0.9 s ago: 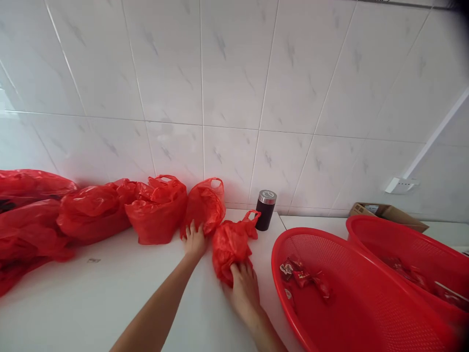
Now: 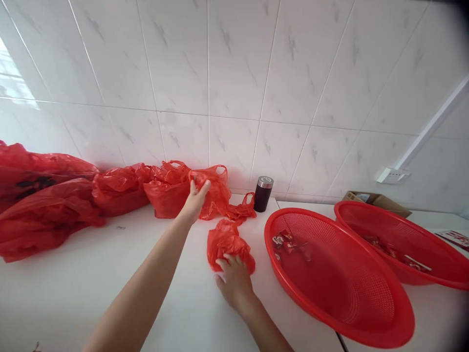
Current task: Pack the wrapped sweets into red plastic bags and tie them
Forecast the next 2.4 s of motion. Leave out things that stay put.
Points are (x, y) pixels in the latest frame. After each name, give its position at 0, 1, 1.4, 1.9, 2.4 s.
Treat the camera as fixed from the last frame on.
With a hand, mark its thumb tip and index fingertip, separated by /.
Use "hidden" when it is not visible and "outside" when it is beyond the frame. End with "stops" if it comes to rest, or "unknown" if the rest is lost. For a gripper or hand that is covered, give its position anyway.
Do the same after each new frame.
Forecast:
small empty red plastic bag: (229, 246) (206, 269) (205, 300) (189, 305) (194, 295)
right hand: (220, 274)/(217, 262) (218, 262)/(222, 245) (231, 278)/(220, 283) (254, 305)/(233, 306) (234, 314)/(231, 295)

